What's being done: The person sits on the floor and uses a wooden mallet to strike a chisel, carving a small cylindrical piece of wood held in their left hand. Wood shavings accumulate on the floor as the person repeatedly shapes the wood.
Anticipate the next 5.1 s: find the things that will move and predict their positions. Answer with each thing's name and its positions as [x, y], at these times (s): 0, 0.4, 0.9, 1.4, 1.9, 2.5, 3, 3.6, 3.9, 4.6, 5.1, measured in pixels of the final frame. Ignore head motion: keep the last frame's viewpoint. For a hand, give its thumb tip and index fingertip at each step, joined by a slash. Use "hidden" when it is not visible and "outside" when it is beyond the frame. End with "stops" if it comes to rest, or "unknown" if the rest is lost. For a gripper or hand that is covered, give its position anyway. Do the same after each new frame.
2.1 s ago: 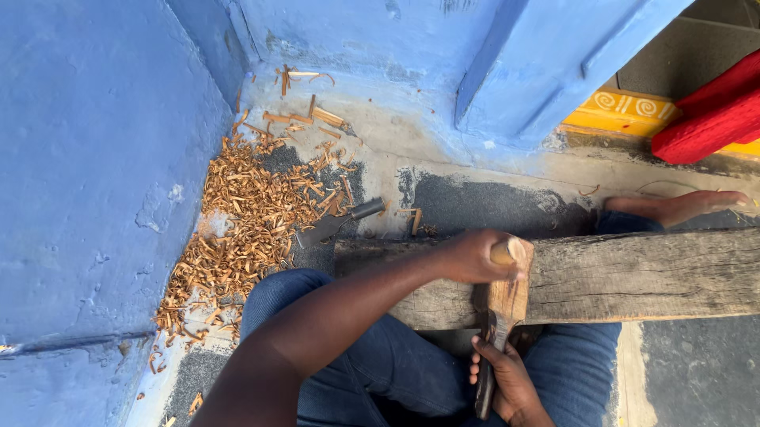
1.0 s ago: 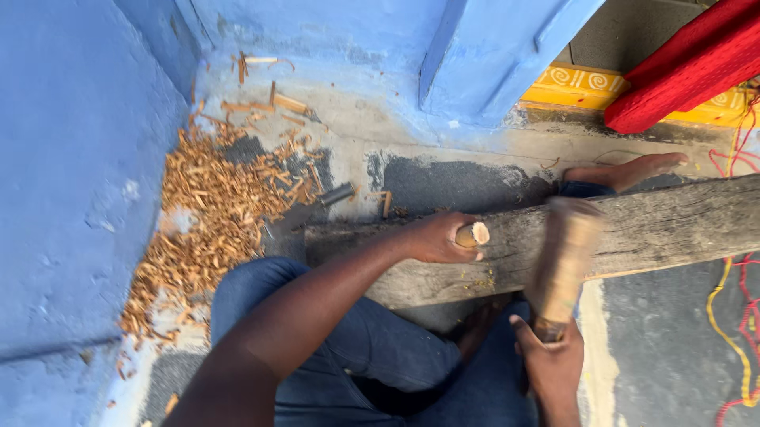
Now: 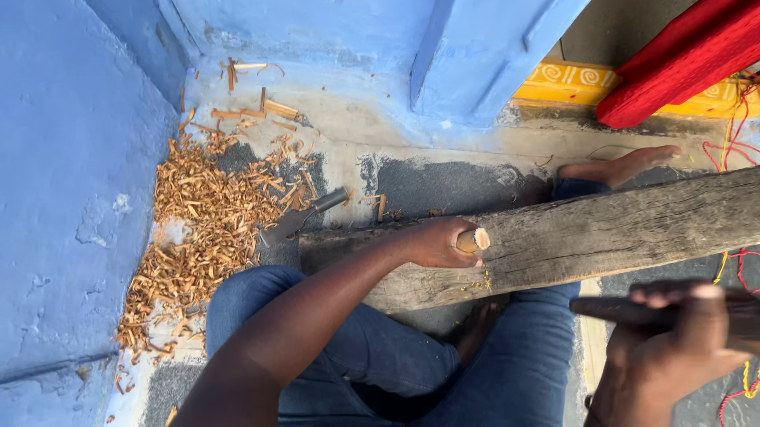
wooden mallet: [712, 320] [534, 277] [477, 292] [478, 287] [462, 284] [628, 328] [661, 279] [701, 287] [514, 250] [485, 276] [482, 286]
wooden-handled chisel: [468, 242] [454, 236] [409, 238] [432, 237] [443, 244] [445, 228] [452, 244] [455, 245] [451, 245] [410, 227] [439, 253]
left hand: [478, 266]/[476, 248] [471, 260]/[467, 243] [438, 246]/[419, 244] [455, 254]/[445, 244] [462, 261]/[462, 254] [466, 248]/[455, 238] [471, 266]/[463, 255] [470, 266]/[465, 255] [467, 268]/[459, 256] [441, 237]/[426, 238] [464, 265]/[455, 258]
right hand: [683, 295]/[682, 305] [500, 315]/[517, 308] [465, 323]/[469, 314] [478, 316]/[463, 309] [462, 313]/[456, 309] [554, 318]/[609, 322] [603, 280]/[612, 281] [709, 325]/[704, 322] [524, 296]/[535, 284] [478, 312]/[470, 306] [473, 316]/[466, 311]

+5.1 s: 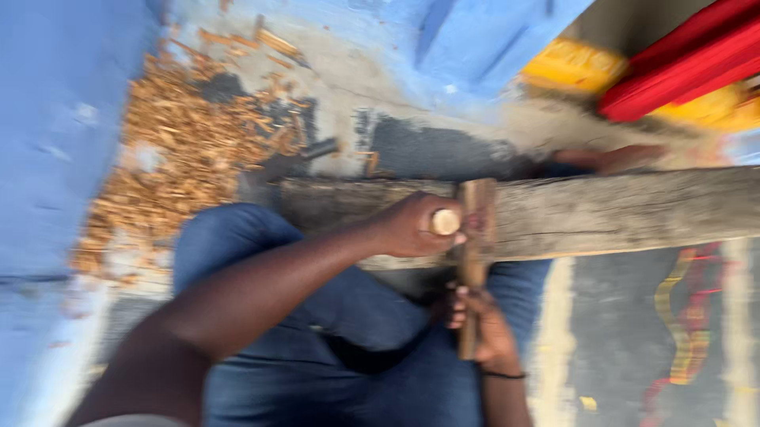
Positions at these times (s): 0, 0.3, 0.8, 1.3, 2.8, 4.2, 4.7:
wooden mallet: [475, 261] [578, 268] [713, 308] [709, 338] [475, 250] [533, 249] [463, 265]
wooden-handled chisel: [442, 223] [449, 216] [465, 224] [463, 223] [444, 237] [446, 233] [374, 182]
left hand: [467, 238]/[458, 230] [461, 234]/[453, 223] [477, 242]/[470, 232] [475, 246]/[470, 236] [465, 259]/[449, 245] [466, 257]/[454, 244] [406, 190]/[386, 185]
right hand: [463, 289]/[455, 283] [510, 305]/[516, 298] [613, 282]/[632, 283] [659, 312]/[636, 327] [457, 291]/[464, 291] [486, 296]/[513, 301] [438, 297]/[443, 300]

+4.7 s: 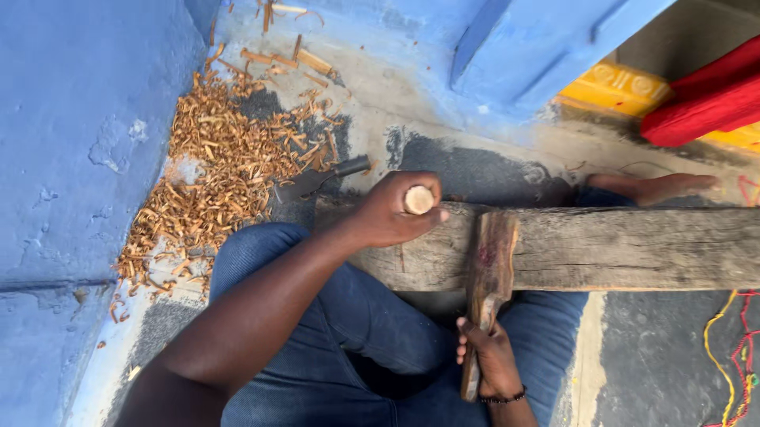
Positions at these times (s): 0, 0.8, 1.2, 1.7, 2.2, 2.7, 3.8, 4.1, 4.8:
wooden mallet: [488, 291] [479, 278] [479, 277] [478, 278] [633, 289] [525, 215] [490, 280] stops
wooden-handled chisel: [416, 204] [438, 218] [440, 222] [439, 211] [442, 217] [442, 208] [421, 204] [423, 205] [424, 194]
left hand: [447, 215]/[427, 209] [465, 236]/[446, 228] [468, 241]/[449, 233] [468, 226]/[450, 220] [468, 237]/[449, 225] [464, 228]/[458, 210] [457, 208]/[436, 214] [456, 212]/[436, 216] [455, 201]/[435, 208]
right hand: [460, 321]/[465, 324] [453, 312]/[457, 309] [454, 309]/[456, 306] [454, 310]/[457, 307] [544, 312]/[551, 309] [533, 248]/[545, 231] [459, 293]/[458, 294] stops

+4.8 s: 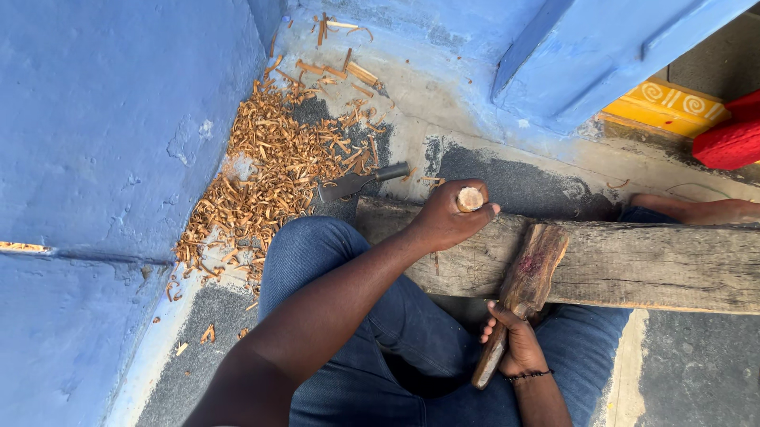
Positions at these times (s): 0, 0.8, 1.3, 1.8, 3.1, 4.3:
wooden mallet: [524, 293] [735, 289] [535, 245] [543, 293] [516, 268] hidden
wooden-handled chisel: [467, 203] [469, 218] [470, 221] [439, 194] [472, 195] [482, 218]
left hand: [497, 210]/[477, 216] [497, 228]/[476, 228] [494, 238]/[497, 226] [463, 171]/[456, 179] [498, 203]/[482, 208] [503, 229]/[484, 229]
right hand: [491, 305]/[492, 307] [701, 275]/[679, 271] [548, 285]/[552, 255] [511, 306]/[514, 307] [506, 297]/[497, 289] unknown

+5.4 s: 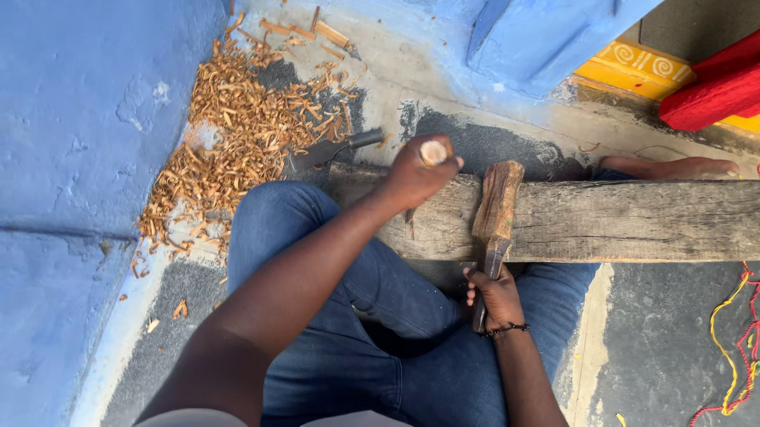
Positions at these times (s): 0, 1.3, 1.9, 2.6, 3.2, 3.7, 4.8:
wooden mallet: [495, 231] [751, 218] [485, 248] [522, 221] [594, 218] [708, 314] [513, 227]
wooden-handled chisel: [429, 160] [446, 198] [446, 190] [435, 194] [440, 197] [441, 193] [410, 172]
left hand: [460, 160]/[445, 167] [472, 206]/[453, 204] [465, 204]/[454, 196] [462, 198]/[444, 199] [464, 203]/[446, 206] [465, 202]/[447, 206] [441, 177]/[428, 183]
right hand: [467, 271]/[476, 267] outside/[738, 206] [501, 280]/[513, 270] [492, 265]/[507, 260] [531, 280]/[549, 273] [605, 294]/[627, 287] [473, 280]/[489, 274]

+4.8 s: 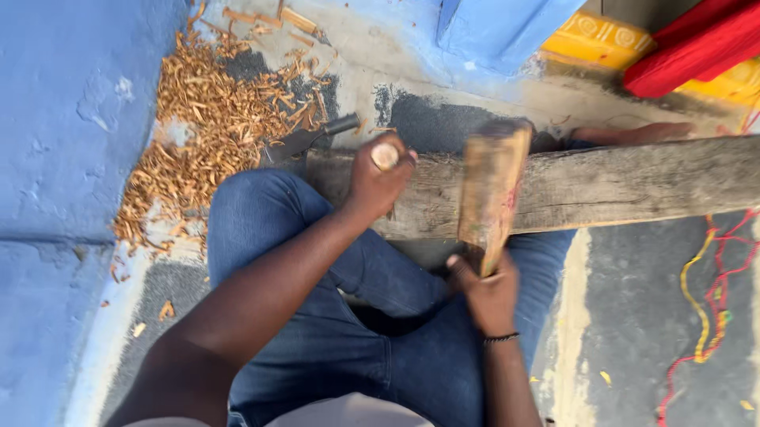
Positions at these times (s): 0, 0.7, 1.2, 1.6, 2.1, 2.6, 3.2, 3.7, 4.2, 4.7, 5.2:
wooden mallet: [490, 208] [468, 229] [456, 231] [457, 225] [459, 229] [458, 229] [610, 268] [502, 196] [692, 236] [500, 203] [481, 204]
wooden-handled chisel: [385, 160] [460, 164] [460, 176] [454, 171] [456, 171] [458, 178] [458, 178] [448, 176] [458, 178] [434, 163] [395, 166]
left hand: [416, 163]/[404, 170] [478, 182]/[471, 170] [478, 191]/[472, 184] [470, 186]/[470, 179] [473, 184]/[472, 170] [473, 193]/[472, 186] [471, 196]/[467, 185] [470, 195]/[467, 184] [471, 196]/[470, 186] [452, 184]/[439, 174] [424, 175]/[401, 171]
right hand: [455, 262]/[470, 255] [439, 265]/[449, 259] [436, 257]/[439, 253] [435, 256]/[436, 254] [440, 256]/[441, 254] [439, 255]/[440, 253] [559, 247]/[587, 249] [512, 237]/[530, 233] [662, 250]/[658, 254] [471, 260]/[484, 258] [466, 259]/[477, 253]

